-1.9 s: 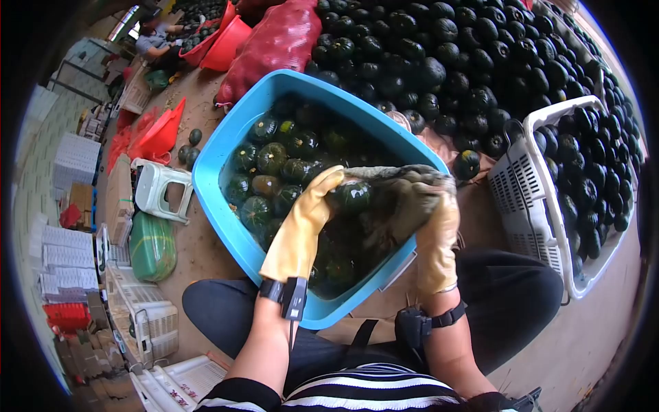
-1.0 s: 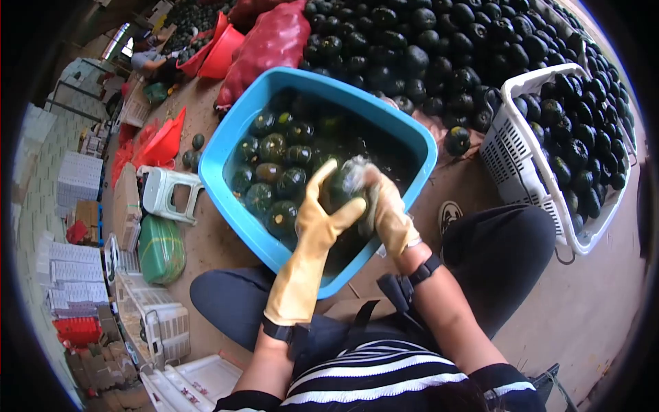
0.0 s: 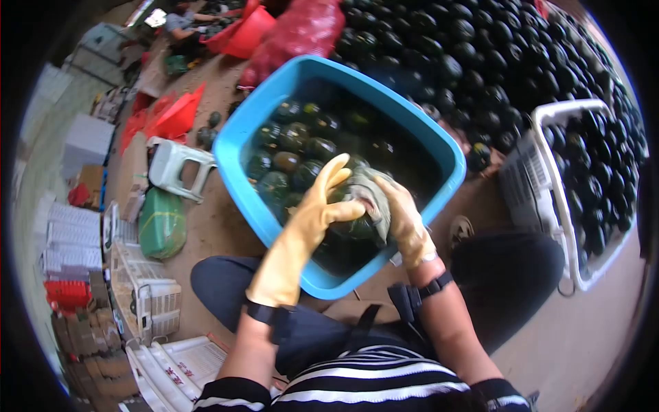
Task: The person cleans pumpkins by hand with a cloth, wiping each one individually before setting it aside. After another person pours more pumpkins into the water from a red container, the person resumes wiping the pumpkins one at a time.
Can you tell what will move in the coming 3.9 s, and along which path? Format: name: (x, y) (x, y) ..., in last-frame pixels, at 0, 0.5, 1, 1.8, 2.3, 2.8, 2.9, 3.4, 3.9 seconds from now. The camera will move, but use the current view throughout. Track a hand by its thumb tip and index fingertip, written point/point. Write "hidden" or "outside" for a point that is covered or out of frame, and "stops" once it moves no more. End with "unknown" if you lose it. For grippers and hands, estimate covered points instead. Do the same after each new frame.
grey-green wiping cloth: (371, 200) (363, 201) (391, 203) (374, 201) (395, 190) (395, 161) (401, 182) (415, 216) (382, 201)
small dark green pumpkin: (350, 211) (366, 218) (375, 191) (345, 215) (338, 6) (337, 31) stops
small dark green pumpkin: hidden hidden hidden hidden hidden hidden (389, 209) (393, 179) (356, 196)
left hand: (357, 204)/(344, 170) (351, 177)/(354, 181) (367, 147)/(374, 147) (339, 197)/(360, 195) (395, 103)/(392, 96) (401, 147)/(409, 146) (405, 176)/(409, 161) (416, 196)/(384, 140) (364, 222)/(364, 180)
right hand: (370, 187)/(364, 178) (355, 195)/(354, 181) (413, 170)/(385, 163) (362, 201)/(357, 183) (411, 168)/(397, 171) (396, 161)/(395, 146) (407, 155)/(397, 145) (392, 195)/(391, 172) (364, 203)/(368, 178)

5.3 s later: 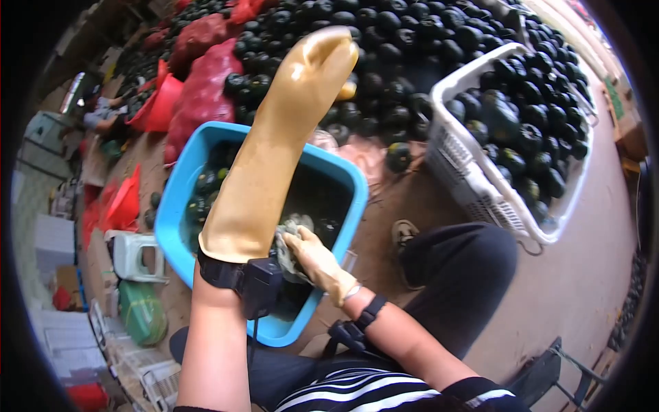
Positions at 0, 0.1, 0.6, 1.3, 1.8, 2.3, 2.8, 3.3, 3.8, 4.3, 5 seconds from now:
grey-green wiping cloth: (292, 245) (288, 249) (298, 245) (293, 267) (295, 257) (288, 269) (283, 269) (310, 253) (281, 232) (273, 241) (288, 247)
small dark green pumpkin: hidden hidden (288, 195) (274, 250) (268, 244) (265, 269) (258, 270) (283, 248) (256, 256) (263, 261) (265, 255)
left hand: (354, 66)/(357, 56) (330, 131)/(328, 129) (286, 178)/(296, 177) (293, 264)/(269, 216) (291, 260)/(250, 224) (257, 259)/(268, 239) (270, 283)/(268, 248) (292, 259)/(277, 236) (245, 253)/(254, 240) (253, 252)/(249, 239) (255, 256)/(239, 238)
right hand: (284, 236)/(279, 236) (276, 253)/(277, 251) (280, 260)/(283, 258) (290, 228)/(273, 226) (286, 244)/(281, 217) (278, 247)/(271, 235) (269, 270)/(268, 248) (298, 239)/(301, 235) (285, 228)/(275, 202) (274, 241)/(278, 229) (285, 244)/(275, 232)

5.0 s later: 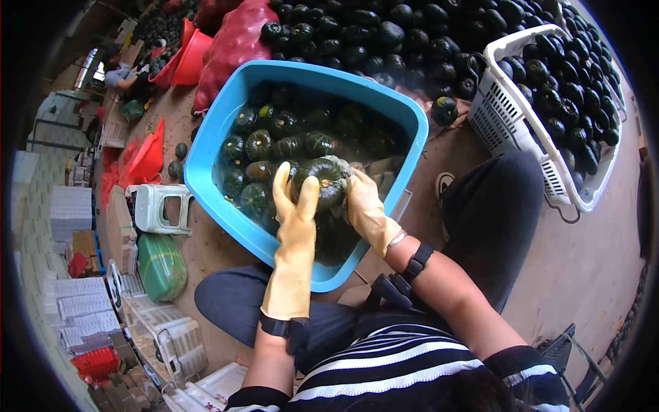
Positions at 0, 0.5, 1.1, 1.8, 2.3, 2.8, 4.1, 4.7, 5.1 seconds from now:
grey-green wiping cloth: (345, 177) (343, 188) (344, 191) (350, 180) (355, 172) (336, 200) (333, 192) (327, 191) (324, 190)
small dark green pumpkin: (320, 183) (322, 196) (326, 198) hidden hidden hidden hidden hidden hidden
small dark green pumpkin: hidden hidden hidden hidden (316, 138) (319, 185) (327, 214) (321, 215) (318, 214)
left hand: (313, 182)/(291, 165) (327, 196)/(312, 168) (320, 182)/(328, 179) (395, 154)/(393, 132) (304, 118)/(328, 120) (338, 207)/(318, 159) (300, 174)/(317, 176) (306, 175)/(322, 181) (306, 174)/(321, 180)
right hand: (343, 174)/(332, 161) (327, 188)/(319, 172) (344, 168)/(337, 166) (348, 174)/(341, 166) (365, 161)/(351, 152) (334, 180)/(318, 173) (320, 190)/(319, 172) (324, 184)/(325, 179) (312, 200)/(319, 175)

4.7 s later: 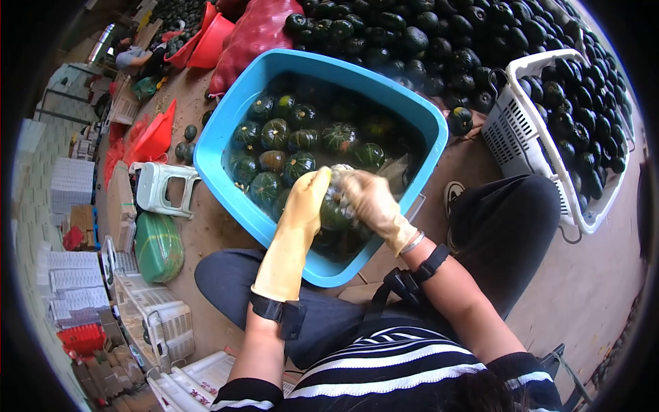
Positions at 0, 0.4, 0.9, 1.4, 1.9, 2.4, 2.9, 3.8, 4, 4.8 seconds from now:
grey-green wiping cloth: (344, 185) (341, 184) (362, 201) (327, 160) (343, 168) (367, 158) (359, 196) (364, 187) (340, 171) (372, 195)
small dark green pumpkin: (336, 209) (332, 207) (335, 191) (324, 202) (333, 204) (346, 183) (326, 150) hidden hidden hidden
small dark green pumpkin: hidden hidden hidden hidden hidden hidden hidden (323, 154) (314, 177) (345, 187)
left hand: (326, 167)/(340, 175) (325, 166)/(338, 174) (331, 180)/(335, 165) (313, 171)/(331, 166) (332, 169)/(336, 172) (360, 188)/(333, 163) (289, 131)/(324, 130) (327, 159)/(318, 133) (328, 174)/(320, 152) (328, 174)/(334, 157)
right hand: (343, 178)/(342, 173) (329, 192)/(337, 169) (354, 166)/(352, 167) (326, 189)/(324, 158) (328, 189)/(345, 151) (359, 161)/(350, 158) (356, 178)/(354, 168) (360, 184)/(354, 179) (328, 188)/(327, 163) (362, 155)/(352, 154)

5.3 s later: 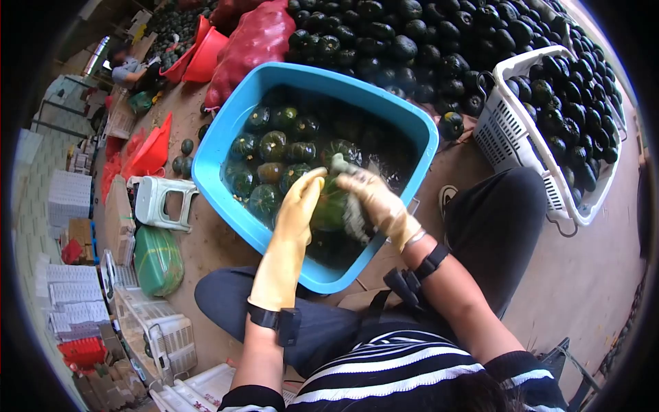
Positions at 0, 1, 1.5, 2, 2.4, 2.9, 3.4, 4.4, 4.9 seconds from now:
grey-green wiping cloth: (352, 196) (316, 200) (386, 191) (325, 204) (360, 197) (368, 197) (349, 191) (346, 202) (333, 174)
small dark green pumpkin: (329, 206) (323, 222) (345, 201) (311, 226) (335, 222) outside hidden hidden hidden
left hand: (325, 185)/(328, 175) (331, 208)/(325, 193) (301, 203)/(316, 189) (278, 210)/(307, 207) (315, 195)/(345, 201) (330, 29)/(334, 28) (323, 179)/(329, 179) (338, 201)/(335, 201) (349, 186)/(347, 170)
right hand: (338, 184)/(331, 175) (315, 198)/(312, 185) (369, 166)/(352, 169) (323, 192)/(317, 184) (356, 197)/(363, 188) (368, 160)/(359, 170) (355, 165)/(359, 154) (354, 182)/(347, 172) (341, 194)/(338, 189)

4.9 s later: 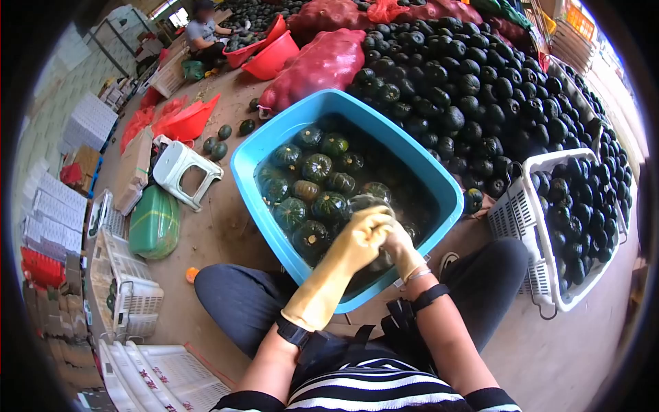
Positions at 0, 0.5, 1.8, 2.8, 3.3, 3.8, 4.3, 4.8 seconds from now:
grey-green wiping cloth: (371, 211) (416, 210) (400, 222) (404, 233) (407, 222) (397, 227) (403, 215) (392, 220)
small dark green pumpkin: (375, 195) hidden (369, 211) (377, 234) (376, 216) (373, 222) (369, 221) (365, 220)
left hand: (386, 225)/(388, 212) (392, 206)/(379, 176) (381, 225)/(356, 194) (374, 188)/(389, 200) (387, 228)/(372, 195) (367, 198)/(381, 203) (363, 198)/(372, 204) (372, 209)/(371, 199)
right hand: (368, 230)/(366, 225) (398, 209)/(404, 203) (393, 204)/(391, 207) (381, 212)/(378, 207) (404, 211)/(410, 209) (400, 219)/(411, 209) (392, 213)/(393, 205) (378, 214)/(386, 198)

